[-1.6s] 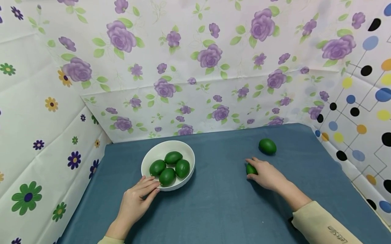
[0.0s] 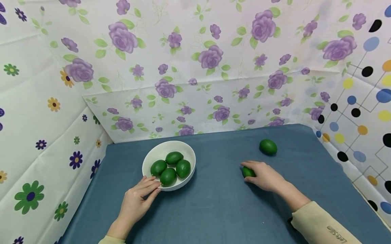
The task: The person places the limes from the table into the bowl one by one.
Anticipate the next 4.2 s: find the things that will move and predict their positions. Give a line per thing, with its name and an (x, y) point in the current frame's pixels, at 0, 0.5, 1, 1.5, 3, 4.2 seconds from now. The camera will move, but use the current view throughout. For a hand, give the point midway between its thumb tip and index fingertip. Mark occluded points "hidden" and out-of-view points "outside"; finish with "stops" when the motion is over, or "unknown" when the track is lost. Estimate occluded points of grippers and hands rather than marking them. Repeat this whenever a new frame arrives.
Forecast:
small bright green lime: (249, 172) (247, 172) (247, 172) (243, 171) (224, 172) (221, 171)
right hand: (239, 170) (237, 169) (236, 170) (233, 169) (215, 170) (211, 170)

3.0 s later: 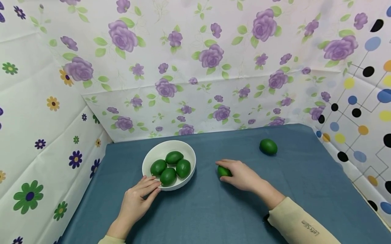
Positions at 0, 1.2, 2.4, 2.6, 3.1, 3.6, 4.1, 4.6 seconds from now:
small bright green lime: (224, 171) (221, 171) (196, 167) (191, 165) (179, 168) (175, 165) (170, 164) (169, 163)
right hand: (215, 169) (211, 170) (187, 164) (182, 164) (171, 167) (167, 165) stops

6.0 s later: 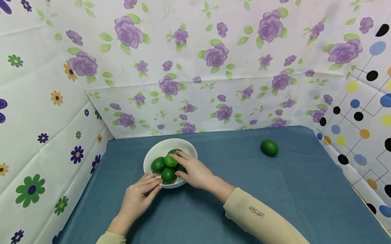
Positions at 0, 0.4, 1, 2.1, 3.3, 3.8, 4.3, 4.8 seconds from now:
right hand: (171, 162) (174, 162) (180, 161) (191, 159) unknown

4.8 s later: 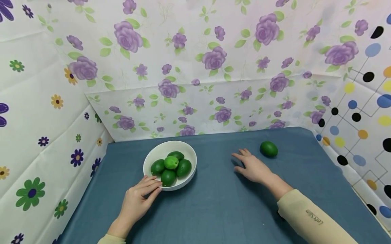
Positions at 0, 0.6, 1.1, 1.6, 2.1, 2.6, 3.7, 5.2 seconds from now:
large dark green lime: (269, 149) (269, 149) (268, 147) (269, 147) (269, 147) (269, 147) (269, 147) (245, 150)
right hand: (230, 160) (246, 149) (257, 144) (261, 144) (261, 144) (261, 144) (261, 144) (238, 147)

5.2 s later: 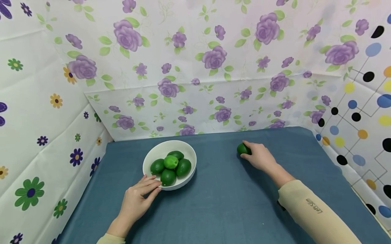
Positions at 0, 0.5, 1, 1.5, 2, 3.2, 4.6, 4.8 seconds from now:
large dark green lime: (245, 150) (239, 150) (234, 152) (232, 153) (231, 153) (229, 154) (215, 157) (211, 155)
right hand: (238, 147) (231, 148) (228, 149) (226, 150) (225, 151) (223, 150) (209, 154) (205, 152)

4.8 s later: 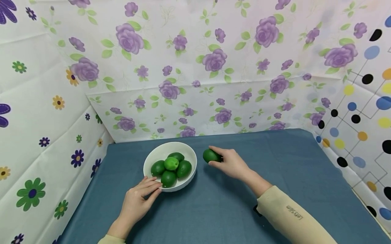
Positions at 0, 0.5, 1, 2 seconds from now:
large dark green lime: (211, 157) (202, 156) (193, 159) (182, 167)
right hand: (206, 154) (197, 154) (189, 157) (177, 166)

